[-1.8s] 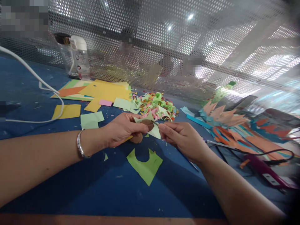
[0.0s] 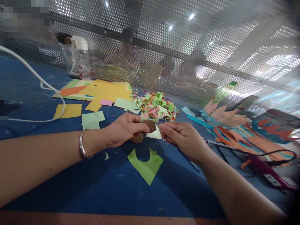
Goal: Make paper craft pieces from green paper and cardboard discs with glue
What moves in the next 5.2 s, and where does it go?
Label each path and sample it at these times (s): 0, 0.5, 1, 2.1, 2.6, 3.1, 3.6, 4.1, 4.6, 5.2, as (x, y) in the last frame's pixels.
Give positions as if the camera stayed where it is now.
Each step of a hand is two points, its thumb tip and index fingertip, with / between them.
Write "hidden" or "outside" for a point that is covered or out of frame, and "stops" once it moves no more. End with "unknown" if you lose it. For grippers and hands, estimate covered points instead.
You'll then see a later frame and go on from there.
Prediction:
cardboard disc with green paper backing: (149, 126) (149, 127) (147, 129) (146, 127) (151, 126) (146, 119) (148, 123) (150, 125) stops
small dark scissors: (159, 126) (158, 127) (157, 128) (158, 127) (165, 124) (164, 121) (160, 124) stops
left hand: (153, 131)/(149, 132) (152, 133)/(142, 134) (150, 135)/(146, 136) (150, 133)/(146, 136) (157, 132)/(147, 132) (150, 121)/(147, 123) (155, 126)/(149, 127) (156, 128)/(151, 130) stops
right hand: (159, 126)/(167, 141) (157, 127)/(166, 141) (156, 129)/(166, 143) (155, 130)/(163, 137) (155, 130)/(157, 132) (162, 121)/(159, 134) (160, 123)/(161, 138) (159, 124)/(163, 140) (160, 124)/(165, 140) (161, 124)/(166, 140)

